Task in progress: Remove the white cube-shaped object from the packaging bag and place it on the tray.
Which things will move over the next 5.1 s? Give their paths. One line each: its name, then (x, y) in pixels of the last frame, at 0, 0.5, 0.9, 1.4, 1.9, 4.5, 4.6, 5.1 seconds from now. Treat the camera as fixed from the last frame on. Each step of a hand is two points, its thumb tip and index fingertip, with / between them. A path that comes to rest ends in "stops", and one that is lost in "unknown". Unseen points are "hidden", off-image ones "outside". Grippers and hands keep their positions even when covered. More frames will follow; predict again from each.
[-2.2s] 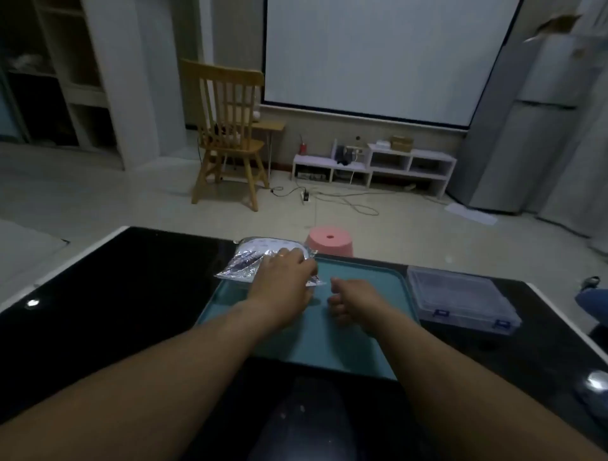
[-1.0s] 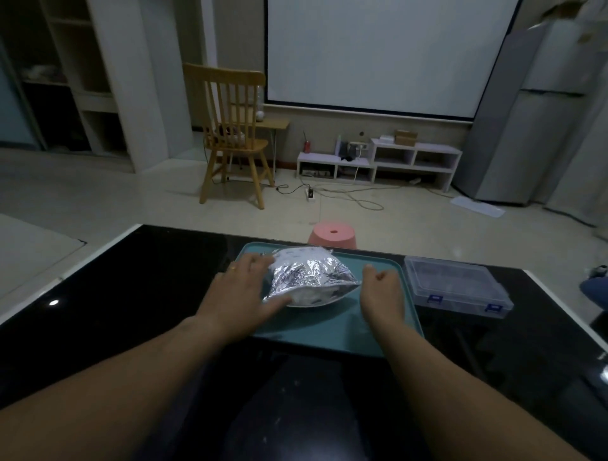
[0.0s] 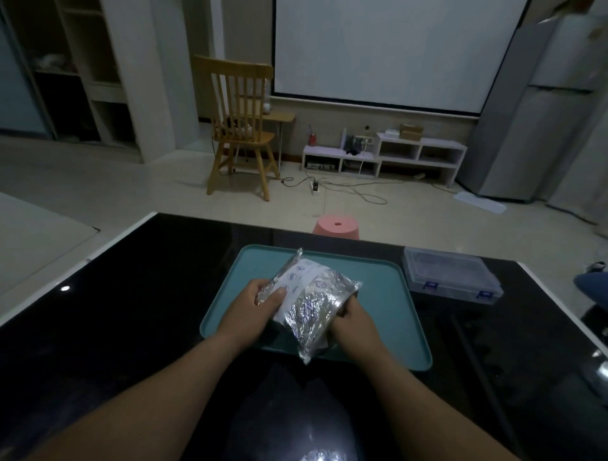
silver foil packaging bag: (309, 300) (294, 341) (297, 326) (297, 317) (275, 308) (272, 304) (265, 297) (266, 304)
heap of white square pads: hidden hidden hidden hidden (344, 315) (373, 338) (373, 338) (362, 353)
left hand: (287, 289)/(276, 289) (269, 308)/(275, 334) (278, 296)/(272, 313) (259, 283)/(260, 298) (238, 273)/(234, 288) (232, 265)/(237, 279) (221, 258)/(225, 268) (245, 271)/(224, 246)
right hand: (324, 316)/(326, 292) (312, 355)/(315, 311) (288, 314)/(297, 302) (288, 300)/(275, 303) (346, 321)/(345, 300) (284, 311)/(281, 295) (284, 306)/(276, 288) (298, 322)/(295, 289)

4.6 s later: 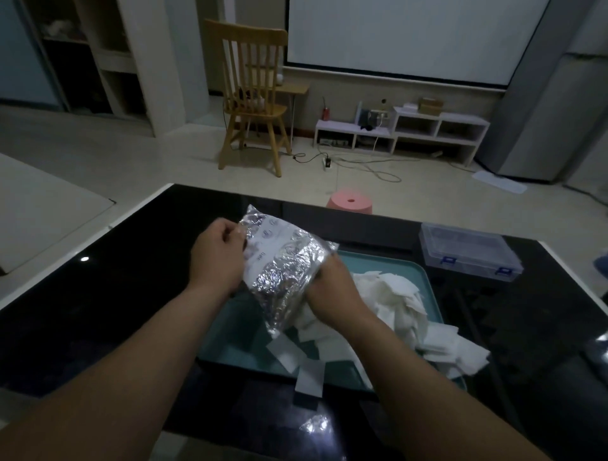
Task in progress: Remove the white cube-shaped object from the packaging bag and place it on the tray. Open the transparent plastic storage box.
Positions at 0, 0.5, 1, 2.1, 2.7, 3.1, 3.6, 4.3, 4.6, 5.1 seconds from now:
silver foil packaging bag: (283, 266) (284, 273) (252, 270) stops
transparent plastic storage box: (469, 251) (469, 251) (469, 251) (476, 251) (514, 332) (513, 337) (538, 347) (512, 322) stops
heap of white square pads: (391, 309) (381, 324) (392, 323) (382, 332) stops
left hand: (240, 225)/(245, 236) (265, 239)/(244, 214) (391, 368)/(383, 291) (465, 255)/(449, 234) (491, 347)/(475, 323) (491, 366)/(458, 313) (520, 307)/(463, 294) (438, 274)/(445, 263) (347, 299)/(346, 296) (336, 305)/(335, 303)
right hand: (302, 275)/(294, 257) (318, 289)/(315, 257) (447, 355)/(461, 337) (519, 261)/(516, 249) (582, 370)/(569, 346) (563, 384)/(570, 343) outside (474, 284)/(464, 281) (412, 305)/(399, 298) (367, 294)/(369, 299)

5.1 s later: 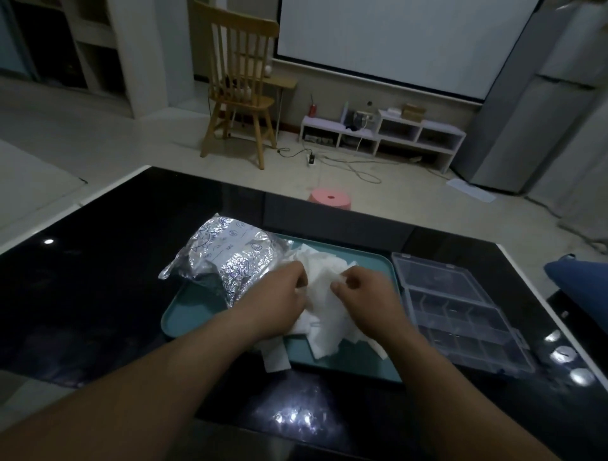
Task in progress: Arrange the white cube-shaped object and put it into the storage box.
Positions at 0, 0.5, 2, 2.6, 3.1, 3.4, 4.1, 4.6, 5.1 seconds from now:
small stack of white pads: hidden (350, 277) (327, 269) (315, 267) (295, 279) (312, 311) (262, 283) (270, 285) (279, 293)
left hand: (305, 289)/(304, 287) (344, 273)/(345, 289) (320, 250)/(327, 262) (320, 266)/(327, 262) (314, 276)/(315, 280) (341, 275)/(351, 293) (281, 265)/(291, 267) (289, 269)/(298, 264) (299, 284)/(303, 280)
right hand: (335, 280)/(337, 285) (365, 275)/(359, 274) (371, 262)/(368, 264) (353, 272)/(356, 283) (354, 311)/(352, 319) (330, 295)/(330, 296) (298, 317)/(295, 318) (345, 272)/(347, 274) (353, 297)/(353, 305)

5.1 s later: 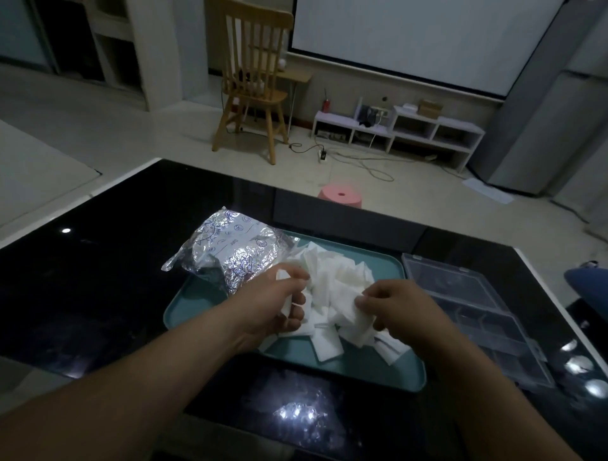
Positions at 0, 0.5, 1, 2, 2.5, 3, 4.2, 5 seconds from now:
small stack of white pads: (284, 291) (322, 286) (338, 304) (277, 264) (333, 279) (355, 285) (374, 303) (387, 318)
left hand: (304, 283)/(309, 278) (338, 277)/(347, 265) (339, 268)/(364, 286) (287, 272)/(294, 259) (345, 288)/(348, 285) (365, 290)/(369, 291) (382, 270)/(395, 281) (391, 276)/(407, 300)
right hand: (360, 297)/(361, 306) (337, 290)/(335, 297) (324, 332)/(347, 304) (360, 265)/(352, 259) (413, 295)/(402, 297) (402, 340)/(400, 335) (399, 301)/(401, 305) (363, 341)/(388, 316)

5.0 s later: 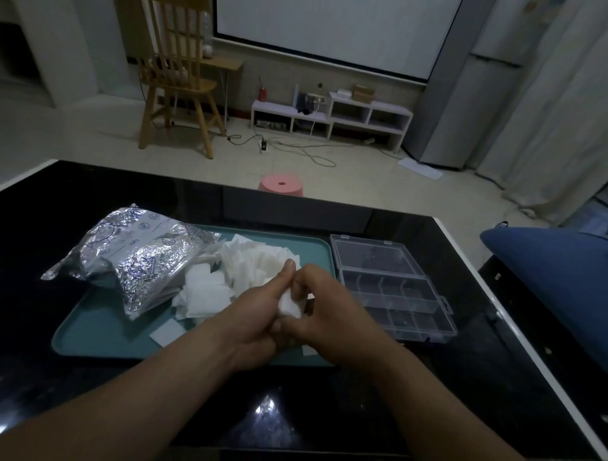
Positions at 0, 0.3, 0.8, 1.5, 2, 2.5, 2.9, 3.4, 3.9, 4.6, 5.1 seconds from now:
small stack of white pads: (289, 302) (284, 291) (302, 291) (364, 265) (357, 287) (353, 286) (350, 285) stops
small stack of white pads: hidden hidden hidden hidden hidden hidden hidden hidden hidden (239, 263) (216, 256)
left hand: (297, 259)/(321, 280) (285, 277)/(309, 281) (295, 280)/(310, 270) (337, 267)/(344, 253) (355, 286)/(350, 282) (298, 262)/(312, 256) (227, 229)/(241, 223) (200, 255)/(209, 249) (203, 242)/(211, 236) (249, 231)/(268, 243) (227, 243)/(241, 227)
right hand: (270, 328)/(295, 299) (278, 315)/(293, 293) (312, 280)/(314, 290) (370, 268)/(376, 267) (362, 281)/(363, 288) (342, 252)/(343, 259) (312, 278)/(312, 262) (223, 273)/(243, 255) (245, 250)/(252, 262) (276, 252)/(272, 261) (276, 233)/(273, 241)

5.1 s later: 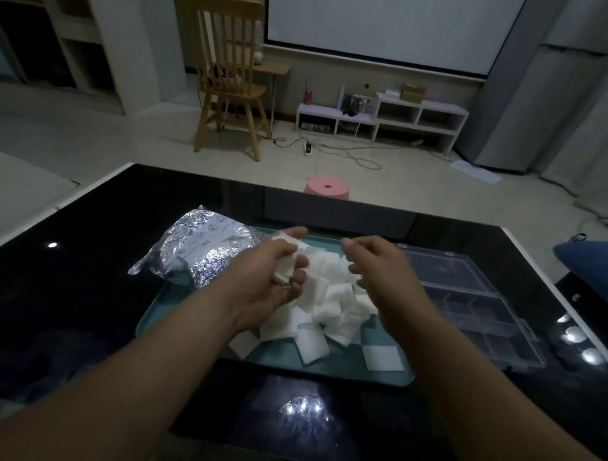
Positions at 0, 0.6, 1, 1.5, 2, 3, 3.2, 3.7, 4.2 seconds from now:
small stack of white pads: (284, 261) (262, 253) (309, 265) (291, 255) (294, 260) (293, 289) (271, 276) (274, 293) (283, 298)
left hand: (296, 249)/(309, 234) (281, 253)/(287, 245) (321, 254)/(327, 256) (312, 250)/(316, 244) (315, 249)/(303, 244) (307, 248)/(325, 259) (292, 239)/(285, 252) (297, 267)/(296, 269) (304, 272)/(305, 273)
right hand: (345, 241)/(342, 249) (309, 283)/(317, 288) (318, 278)/(332, 294) (340, 272)/(334, 267) (313, 274)/(311, 273) (292, 304)/(307, 282) (351, 246)/(353, 254) (321, 299)/(345, 307) (313, 300)/(335, 304)

